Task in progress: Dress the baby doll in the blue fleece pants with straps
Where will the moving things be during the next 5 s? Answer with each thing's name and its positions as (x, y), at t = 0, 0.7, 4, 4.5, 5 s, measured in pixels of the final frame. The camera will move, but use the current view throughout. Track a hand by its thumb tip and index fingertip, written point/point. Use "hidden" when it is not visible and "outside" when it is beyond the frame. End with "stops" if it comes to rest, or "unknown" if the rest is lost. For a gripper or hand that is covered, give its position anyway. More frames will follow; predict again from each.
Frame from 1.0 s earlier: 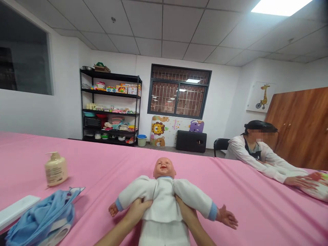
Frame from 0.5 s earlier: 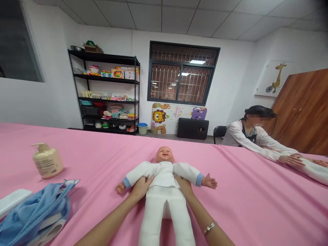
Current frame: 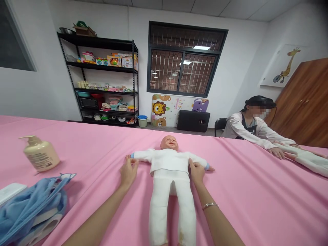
baby doll in white top: (171, 174) (163, 172) (166, 178) stops
blue fleece pants with straps: (32, 208) (32, 208) hidden (150, 243) (156, 230)
left hand: (137, 160)/(136, 161) (147, 170)/(149, 169) unknown
right hand: (190, 161)/(190, 163) (177, 167)/(177, 168) unknown

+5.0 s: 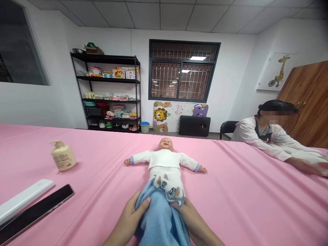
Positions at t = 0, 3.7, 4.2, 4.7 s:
blue fleece pants with straps: (160, 215) (167, 187) (162, 189) (165, 197)
left hand: (151, 196)/(154, 194) (180, 171)/(189, 169) (169, 176)/(170, 176) (176, 196)/(182, 193)
right hand: (169, 198)/(165, 193) (193, 145)/(191, 140) (174, 170)/(172, 170) (179, 157)/(174, 156)

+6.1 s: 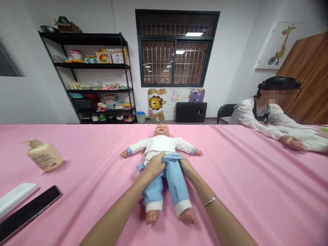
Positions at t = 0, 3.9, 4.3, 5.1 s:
left hand: (161, 163)/(166, 161) (150, 160)/(151, 156) (144, 154)/(145, 152) (150, 158)/(152, 155)
right hand: (175, 156)/(171, 156) (181, 151)/(179, 149) stops

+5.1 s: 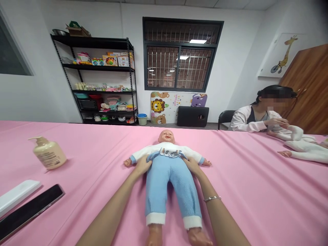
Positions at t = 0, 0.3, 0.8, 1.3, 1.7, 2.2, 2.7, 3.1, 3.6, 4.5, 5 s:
baby doll in white top: (168, 164) (167, 162) (168, 164) (169, 167) (169, 167) (168, 170) stops
blue fleece pants with straps: (170, 180) (169, 180) (170, 183) (173, 188) (171, 188) (170, 190) (170, 191) (170, 192) (171, 189) stops
left hand: (153, 160)/(155, 157) (150, 170)/(156, 155) (152, 167)/(156, 163) (149, 162)/(152, 158) (144, 155)/(144, 151) unknown

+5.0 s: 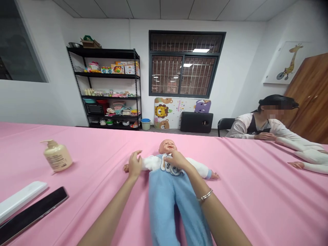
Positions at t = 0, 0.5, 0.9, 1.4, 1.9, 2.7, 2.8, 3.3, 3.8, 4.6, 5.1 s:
blue fleece pants with straps: (173, 197) (176, 198) (176, 198) (171, 195) (173, 196) (170, 196) (169, 195) (171, 195) (167, 193) (166, 196) (167, 197)
left hand: (139, 158)/(142, 152) (147, 166)/(152, 159) (142, 163)/(145, 160) (157, 161)/(155, 165) (159, 162)/(156, 170) (158, 164)/(159, 163) (157, 165)/(157, 163) (181, 167)/(187, 161) (178, 166)/(179, 159) (177, 167)/(180, 161) (183, 176)/(188, 169)
right hand: (165, 158)/(166, 155) (184, 167)/(185, 165) (187, 168)/(190, 173) (184, 170)/(179, 174) unknown

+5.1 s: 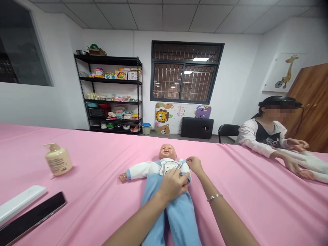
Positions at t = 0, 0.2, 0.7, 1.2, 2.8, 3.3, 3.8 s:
left hand: (184, 183)/(190, 176) (186, 185)/(192, 177) (180, 174)/(183, 164) (155, 166)/(155, 172) (155, 178)/(156, 169) (153, 182)/(158, 180) (148, 173)/(148, 173)
right hand: (186, 162)/(185, 163) (179, 158)/(180, 159) (196, 177)/(192, 171) (196, 175)/(192, 174) unknown

